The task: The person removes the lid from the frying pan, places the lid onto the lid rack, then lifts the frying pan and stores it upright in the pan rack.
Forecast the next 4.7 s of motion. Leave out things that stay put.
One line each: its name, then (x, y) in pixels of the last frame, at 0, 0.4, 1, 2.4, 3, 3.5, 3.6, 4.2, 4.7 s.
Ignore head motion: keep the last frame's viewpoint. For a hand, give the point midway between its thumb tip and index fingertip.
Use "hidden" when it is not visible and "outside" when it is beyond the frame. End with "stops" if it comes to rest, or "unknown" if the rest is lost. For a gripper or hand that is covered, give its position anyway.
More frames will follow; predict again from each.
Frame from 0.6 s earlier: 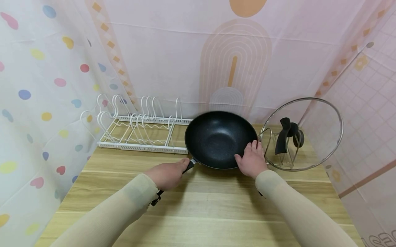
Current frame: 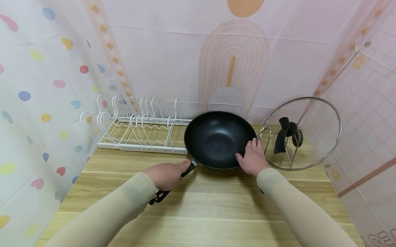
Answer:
left hand: (177, 169) (179, 170) (182, 172) (186, 174) (190, 176) (191, 179) (191, 179) (195, 181) (198, 182)
right hand: (234, 147) (231, 147) (234, 146) (234, 147) (235, 146) (220, 156) stops

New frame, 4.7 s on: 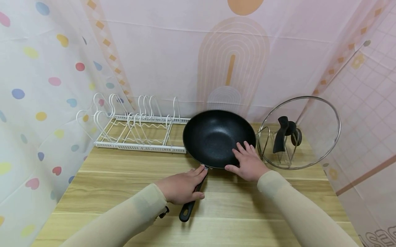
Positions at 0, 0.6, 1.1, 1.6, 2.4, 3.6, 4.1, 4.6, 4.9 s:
left hand: (197, 181) (200, 183) (202, 184) (205, 185) unknown

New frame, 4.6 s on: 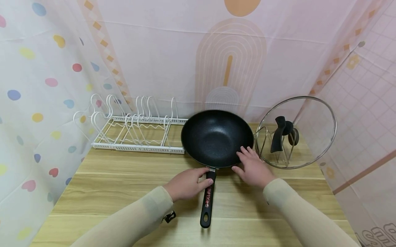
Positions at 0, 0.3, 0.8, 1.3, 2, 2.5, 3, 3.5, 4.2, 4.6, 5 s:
left hand: (202, 174) (201, 173) (203, 174) (202, 176) (209, 173) stops
right hand: (225, 159) (221, 165) (214, 172) (204, 186) (196, 193) (192, 192) (194, 191) (193, 192) (194, 192) (193, 194) (194, 195)

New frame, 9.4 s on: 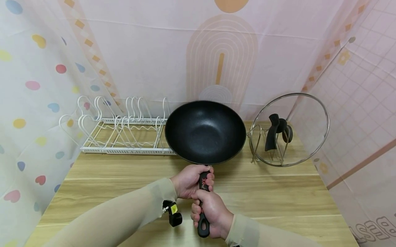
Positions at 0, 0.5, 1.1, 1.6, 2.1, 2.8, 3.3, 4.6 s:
black frying pan: (205, 134) (205, 132) (204, 130) (204, 129) (203, 128) (201, 125) (200, 123) (195, 119)
left hand: (201, 170) (201, 169) (200, 167) (200, 166) (199, 165) (198, 163) (197, 162) (193, 159)
right hand: (186, 199) (185, 198) (184, 197) (183, 196) (182, 195) (180, 194) (179, 194) (177, 192)

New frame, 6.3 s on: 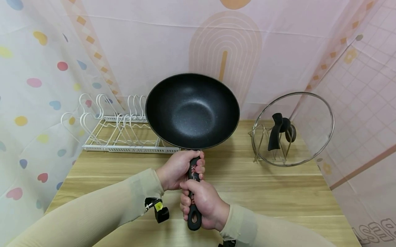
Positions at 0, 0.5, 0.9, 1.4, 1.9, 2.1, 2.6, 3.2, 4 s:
black frying pan: (192, 113) (191, 113) (190, 112) (188, 111) (186, 111) (184, 110) (182, 109) (177, 109) (172, 108)
left hand: (192, 156) (190, 155) (189, 155) (186, 155) (184, 155) (183, 155) (180, 154) (177, 154) (173, 155)
right hand: (174, 188) (172, 187) (170, 188) (167, 189) (165, 188) (163, 188) (162, 189) (158, 190) (155, 192)

